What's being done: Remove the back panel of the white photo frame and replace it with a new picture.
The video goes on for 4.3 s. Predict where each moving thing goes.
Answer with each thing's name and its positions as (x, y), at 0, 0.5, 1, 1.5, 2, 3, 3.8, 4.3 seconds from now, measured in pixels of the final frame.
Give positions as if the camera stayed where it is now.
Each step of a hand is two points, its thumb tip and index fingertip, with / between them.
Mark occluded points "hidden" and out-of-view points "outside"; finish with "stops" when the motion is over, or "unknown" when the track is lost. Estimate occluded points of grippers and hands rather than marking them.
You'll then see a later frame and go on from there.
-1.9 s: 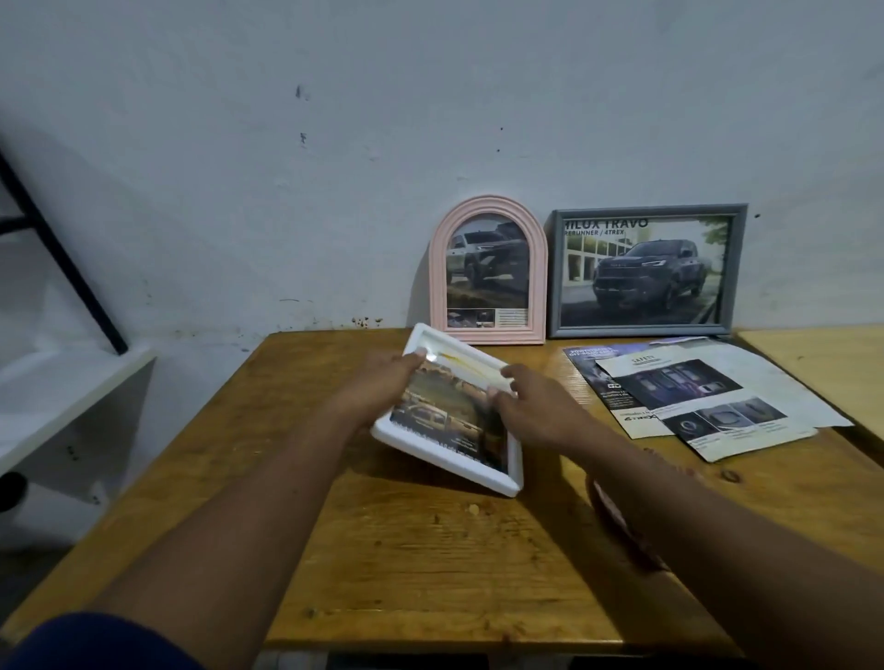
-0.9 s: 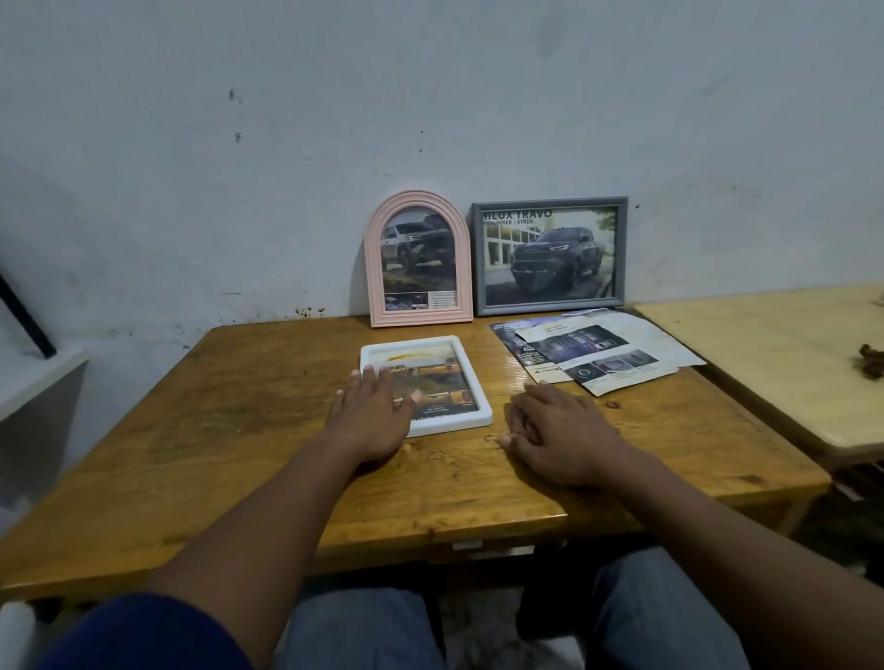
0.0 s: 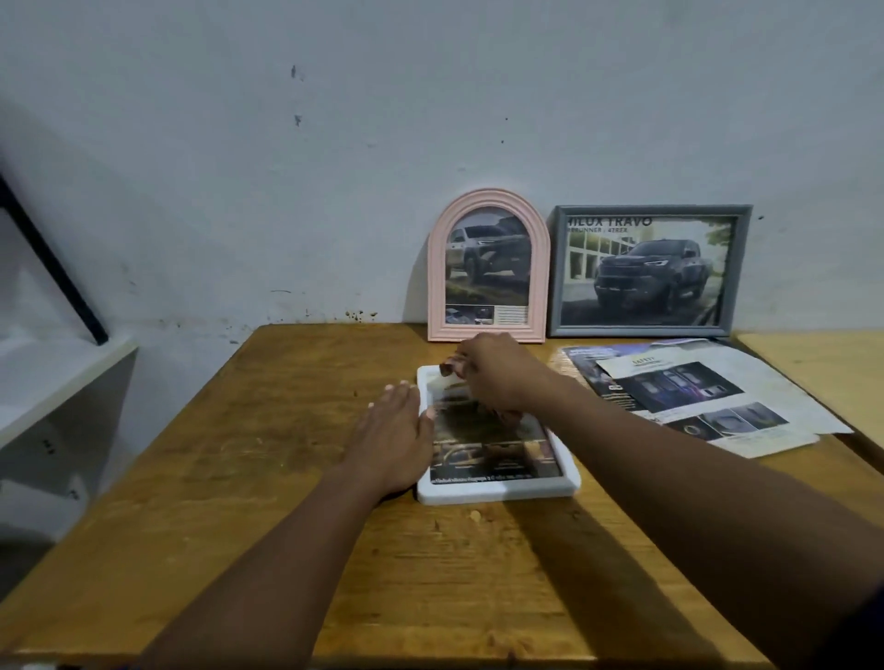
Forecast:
pink patterned cloth: (477, 380) (450, 406) (485, 399) (489, 411) (493, 427) (569, 412) (525, 422) (484, 483)
left hand: (429, 409)/(415, 380) (439, 409)/(423, 378) (445, 408)/(423, 380) (438, 401)/(428, 379) (439, 402)/(427, 378) (443, 394)/(430, 380) (467, 396)/(432, 371) (460, 391)/(431, 372)
right hand: (458, 367)/(457, 367) (445, 403)/(430, 386) (482, 410)/(493, 379) (434, 416)/(423, 388) (479, 457)/(494, 412) (574, 386)/(557, 404) (525, 424)/(522, 396) (488, 493)/(470, 447)

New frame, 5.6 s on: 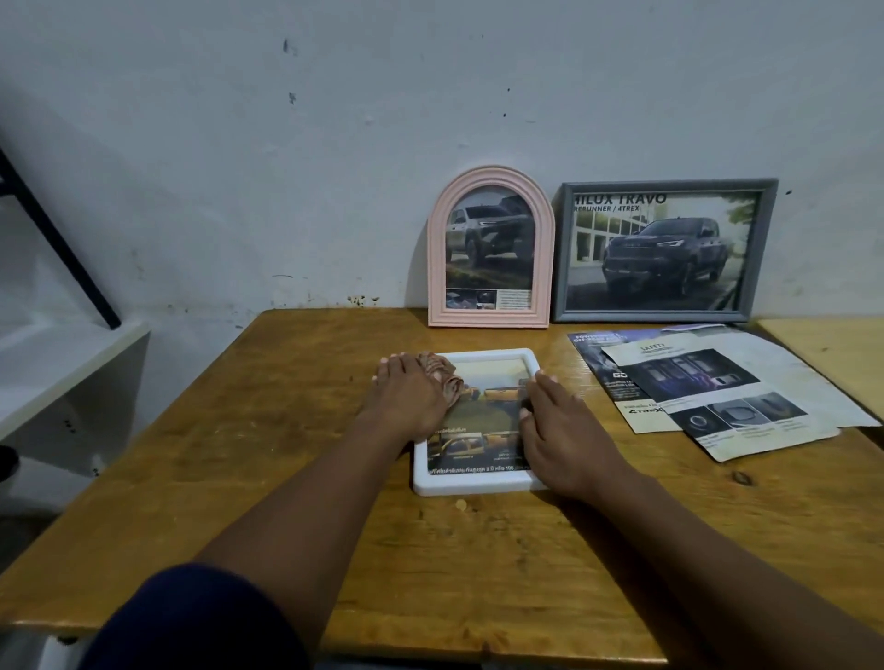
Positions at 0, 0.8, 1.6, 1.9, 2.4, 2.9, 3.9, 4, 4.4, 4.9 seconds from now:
white photo frame: (482, 420) (491, 421) (489, 418) (490, 418) (439, 323) (360, 270) (366, 261) stops
pink patterned cloth: (437, 376) (467, 367) (639, 500) (627, 506) (627, 506) hidden hidden hidden hidden hidden
left hand: (438, 377)/(403, 351) (455, 368)/(429, 335) (448, 366)/(419, 338) (442, 391)/(413, 400) (399, 334)/(397, 331) (339, 293)/(295, 269) (348, 287)/(315, 255) (347, 288)/(316, 257) (354, 307)/(323, 280) (362, 297)/(330, 257)
right hand: (522, 410)/(522, 382) (476, 365)/(466, 335) (632, 463)/(609, 451) (541, 403)/(554, 389) (477, 322)/(492, 280) (394, 304)/(412, 241) (387, 299)/(402, 253) (387, 298)/(401, 255) (386, 306)/(399, 265) (395, 294)/(404, 252)

